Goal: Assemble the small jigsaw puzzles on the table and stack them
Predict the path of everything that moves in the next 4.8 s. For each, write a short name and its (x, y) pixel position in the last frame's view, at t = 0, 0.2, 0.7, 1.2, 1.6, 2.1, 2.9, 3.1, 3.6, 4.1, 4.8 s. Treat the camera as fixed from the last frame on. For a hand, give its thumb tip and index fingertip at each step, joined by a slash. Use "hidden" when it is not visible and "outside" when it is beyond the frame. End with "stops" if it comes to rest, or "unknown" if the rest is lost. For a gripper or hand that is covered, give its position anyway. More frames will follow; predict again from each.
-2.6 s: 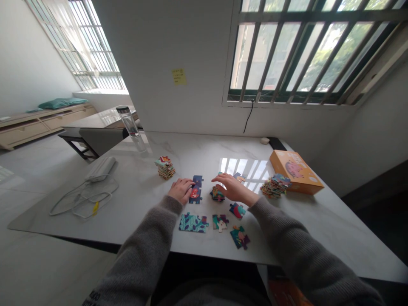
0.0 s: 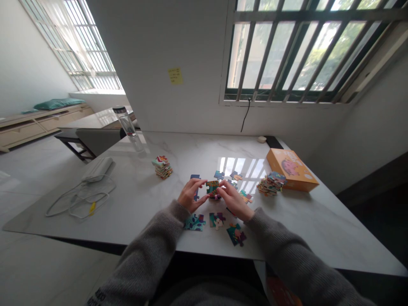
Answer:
green and orange puzzle piece: (245, 196) (245, 196) (245, 196) (245, 196) (245, 196) (251, 191) stops
yellow and green corner puzzle piece: (212, 186) (211, 189) (213, 191) (214, 192) (214, 192) (215, 193) (234, 213) (234, 213) (226, 222) stops
teal, white and purple puzzle piece: (217, 220) (217, 220) (217, 220) (217, 220) (217, 220) (217, 220) (217, 219) (217, 219) (175, 196) (177, 197) (173, 197)
dark teal and magenta puzzle piece: (237, 235) (237, 235) (237, 235) (236, 232) (236, 230) (239, 213) (242, 215) (243, 216) hidden hidden hidden
pink and teal puzzle piece: (233, 209) (233, 209) (233, 209) (233, 209) (236, 203) (242, 195) stops
left hand: (208, 195)/(208, 181) (204, 191)/(209, 181) (209, 198)/(213, 187) (207, 200)/(210, 195) (207, 200)/(209, 196) (209, 202)/(211, 193) (211, 226)/(216, 212) (213, 226)/(219, 214) (170, 199)/(172, 195) (181, 197)/(182, 195) (211, 195)/(214, 191)
right hand: (216, 188)/(218, 190) (213, 192)/(217, 196) (214, 192)/(213, 200) (232, 238)/(227, 222) (230, 235)/(221, 215) (236, 215)/(230, 205) (237, 220)/(235, 211) (237, 219)/(235, 209) (232, 227)/(227, 217) (232, 229)/(228, 225) (233, 228)/(230, 224)

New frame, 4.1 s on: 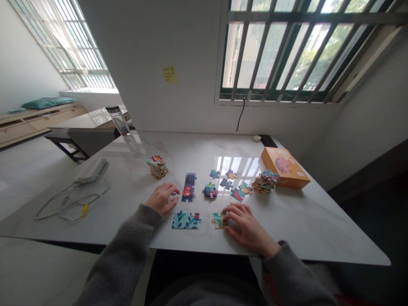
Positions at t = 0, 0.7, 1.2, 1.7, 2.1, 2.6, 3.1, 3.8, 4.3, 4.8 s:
green and indigo puzzle piece: (210, 190) (211, 189) (211, 189) (222, 199) (224, 201) (224, 200) (221, 210) stops
left hand: (177, 196)/(178, 195) (207, 194)/(210, 190) (206, 195)/(210, 189) (219, 209)/(221, 199) (219, 202)/(221, 191) (217, 204)/(224, 191) (219, 211)/(220, 205) (223, 238)/(222, 220) (222, 234)/(223, 218) (220, 215)/(221, 211)
right hand: (228, 227)/(224, 223) (228, 225)/(225, 222) (229, 225)/(224, 222) (230, 211)/(229, 198) (231, 202)/(227, 193) (225, 201)/(223, 193) (221, 203)/(216, 200) (224, 216)/(219, 208) (240, 218)/(233, 205) (240, 217)/(233, 204)

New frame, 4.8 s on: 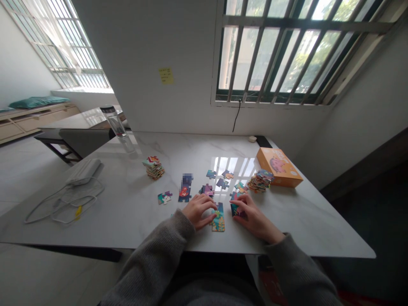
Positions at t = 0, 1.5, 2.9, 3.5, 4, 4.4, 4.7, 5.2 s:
magenta and purple puzzle piece: (207, 190) (208, 188) (216, 198) (216, 198) (218, 195) (219, 192) (215, 195) (219, 196)
left hand: (216, 215)/(217, 211) (203, 194)/(207, 186) (209, 201)/(213, 198) (212, 206)/(215, 202) (210, 199)/(210, 198) (211, 195)/(209, 194) (210, 189)/(209, 191) (215, 203)/(217, 193)
right hand: (236, 216)/(229, 203) (226, 194)/(219, 188) (221, 200)/(218, 199) (219, 200)/(217, 198) (220, 200)/(215, 186) (223, 190)/(223, 191) (216, 198)/(219, 200) (219, 190)/(224, 198)

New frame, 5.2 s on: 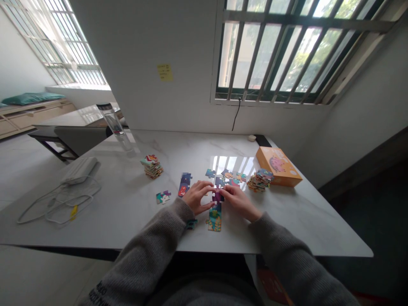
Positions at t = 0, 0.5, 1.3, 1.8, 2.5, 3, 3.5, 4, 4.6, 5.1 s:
left hand: (214, 202)/(217, 192) (212, 201)/(214, 194) (210, 213)/(214, 203) (210, 214)/(215, 202) (214, 216)/(217, 206) (193, 189)/(196, 185) (198, 191)/(200, 188) (201, 188)/(200, 185) stops
right hand: (218, 189)/(223, 197) (219, 200)/(216, 193) (218, 199)/(214, 196) (217, 198)/(213, 196) (221, 202)/(216, 200) (223, 199)/(218, 197) (223, 199)/(218, 197) (223, 199)/(218, 197) (221, 185)/(217, 184) (223, 185)/(219, 179)

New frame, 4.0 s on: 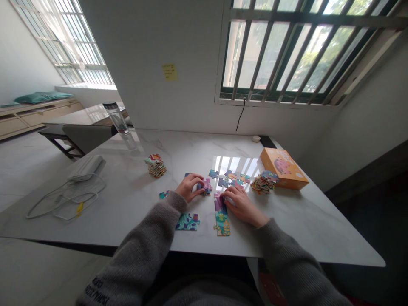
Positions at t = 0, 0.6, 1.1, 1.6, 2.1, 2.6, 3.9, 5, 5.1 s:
pink and lilac puzzle piece: (207, 184) (207, 183) (208, 184) (207, 183) (208, 185) (212, 189) (211, 185) (218, 189) (218, 190)
left hand: (204, 189)/(203, 186) (207, 188)/(204, 185) (207, 189)/(204, 186) (207, 190)/(205, 187) (207, 190)/(205, 188) (209, 193)/(206, 191) (209, 192)/(210, 181) (207, 195)/(213, 192) (207, 196)/(212, 193)
right hand: (226, 200)/(220, 198) (224, 186)/(220, 185) (226, 185)/(221, 179) (223, 176)/(224, 168) (224, 176)/(225, 167) (213, 183)/(208, 175) (212, 184)/(211, 179) (223, 191)/(219, 188) (222, 192)/(219, 189)

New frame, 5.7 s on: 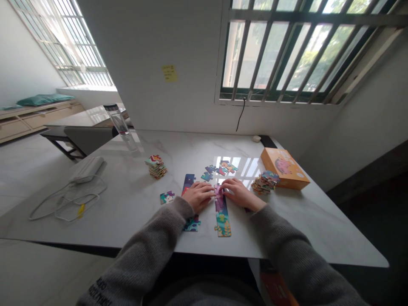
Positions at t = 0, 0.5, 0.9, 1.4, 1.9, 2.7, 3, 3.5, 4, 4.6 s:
dark blue puzzle piece: hidden (207, 188) (203, 189) (203, 188) (213, 192) (214, 190) (215, 186) (215, 188) (219, 180) (218, 181)
left hand: (210, 198)/(217, 196) (207, 192)/(212, 187) (196, 192)/(200, 187) (196, 192)/(199, 187) (207, 196)/(211, 195) (209, 196)/(214, 192) (210, 195)/(212, 189) (210, 196)/(210, 194) (210, 196)/(214, 190) (210, 198)/(214, 195)
right hand: (223, 193)/(218, 191) (223, 192)/(218, 191) (223, 192)/(219, 191) (223, 192)/(219, 191) (218, 187)/(219, 192) (216, 188)/(221, 193) (215, 188)/(222, 193) (218, 195)/(214, 186) (222, 183)/(218, 179) (223, 183)/(217, 182)

